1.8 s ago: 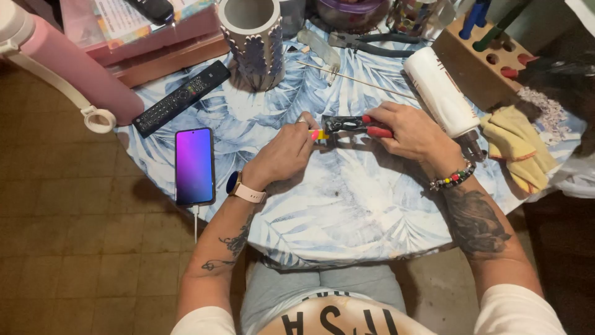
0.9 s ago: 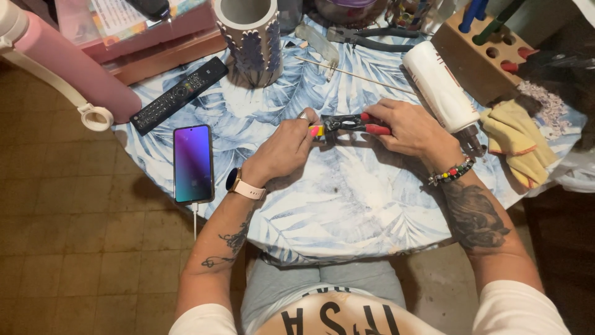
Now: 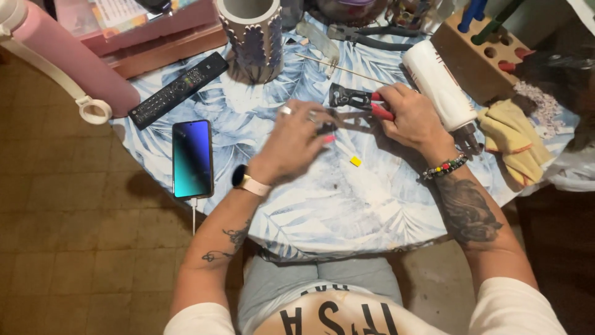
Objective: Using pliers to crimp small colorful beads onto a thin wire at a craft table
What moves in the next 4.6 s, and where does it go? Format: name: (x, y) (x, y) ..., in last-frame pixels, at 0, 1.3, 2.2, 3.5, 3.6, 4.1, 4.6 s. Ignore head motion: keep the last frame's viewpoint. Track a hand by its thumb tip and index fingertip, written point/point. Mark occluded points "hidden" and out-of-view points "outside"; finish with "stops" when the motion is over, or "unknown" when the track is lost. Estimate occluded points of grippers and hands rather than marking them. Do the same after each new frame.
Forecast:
red-handled nipper pliers: (361, 100) (379, 78) (369, 107) (370, 112) stops
small yellow tile piece: (355, 161) (343, 130) (330, 95) (335, 105) stops
left hand: (333, 140)/(335, 126) (344, 135)/(348, 126) (332, 91)/(330, 89) (331, 102)/(330, 115) stops
right hand: (381, 114)/(377, 97) (374, 104)/(379, 112) (391, 126)/(382, 108) (385, 128)/(384, 111) (386, 129)/(384, 112) (385, 131)/(381, 113) (384, 133)/(377, 109)

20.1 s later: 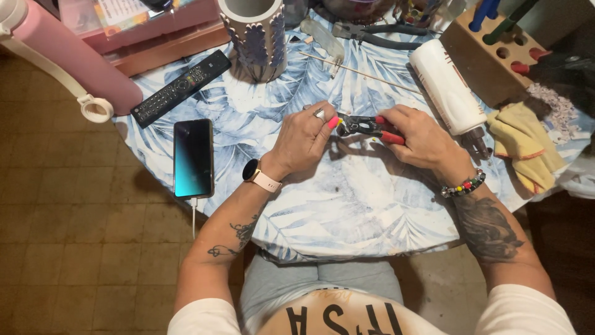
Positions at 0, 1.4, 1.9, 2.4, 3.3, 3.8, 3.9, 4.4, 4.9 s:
red-handled nipper pliers: (370, 127) (370, 127) (370, 124) (369, 126) (369, 124) (369, 126) (369, 125) (368, 123) (387, 102)
small yellow tile piece: (339, 122) (337, 124) (336, 120) (338, 121) (337, 120) (339, 122) (339, 122) (336, 119) (327, 137)
left hand: (335, 119)/(331, 128) (333, 122)/(330, 129) (331, 117)/(331, 125) (334, 116)/(332, 128) (331, 117)/(331, 128) (333, 118)/(330, 128) (334, 118)/(331, 128) (330, 116)/(331, 128) (324, 132)/(312, 141)
right hand: (385, 142)/(377, 117) (383, 144)/(377, 119) (385, 142)/(378, 119) (385, 144)/(378, 121) (382, 143)/(375, 120) (386, 145)/(377, 119) (385, 144)/(376, 120) (385, 142)/(375, 117) (392, 130)/(388, 105)

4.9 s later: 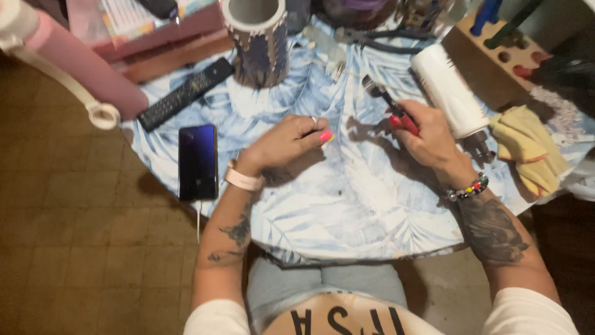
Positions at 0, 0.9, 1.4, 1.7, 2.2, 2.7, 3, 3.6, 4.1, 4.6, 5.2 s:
red-handled nipper pliers: (390, 103) (390, 105) (391, 105) (384, 113) (371, 126) (371, 126) (371, 127) (372, 126) (402, 97) (387, 104) (371, 118)
yellow tile strip: hidden (307, 137) (310, 137) (326, 126) (329, 127) (328, 128) (327, 130) (328, 128) (306, 110) (328, 111) (323, 109)
small yellow tile piece: (331, 139) (300, 161) stops
left hand: (328, 133)/(317, 142) (269, 121)/(274, 124) (300, 134)/(302, 135) (323, 129)/(325, 124) (329, 129)/(332, 124) (325, 130)/(330, 124) (326, 132)/(329, 126) (329, 132)/(339, 115) (322, 114)/(321, 103) (330, 111)/(334, 102) (323, 105)/(327, 100)
right hand: (396, 131)/(391, 107) (390, 123)/(389, 119) (395, 127)/(387, 110) (391, 136)/(386, 114) (389, 144)/(382, 121) (387, 146)/(382, 123) (387, 145)/(382, 123) (389, 140)/(387, 121) (411, 116)/(409, 103) (403, 121)/(402, 110) (387, 131)/(383, 117)

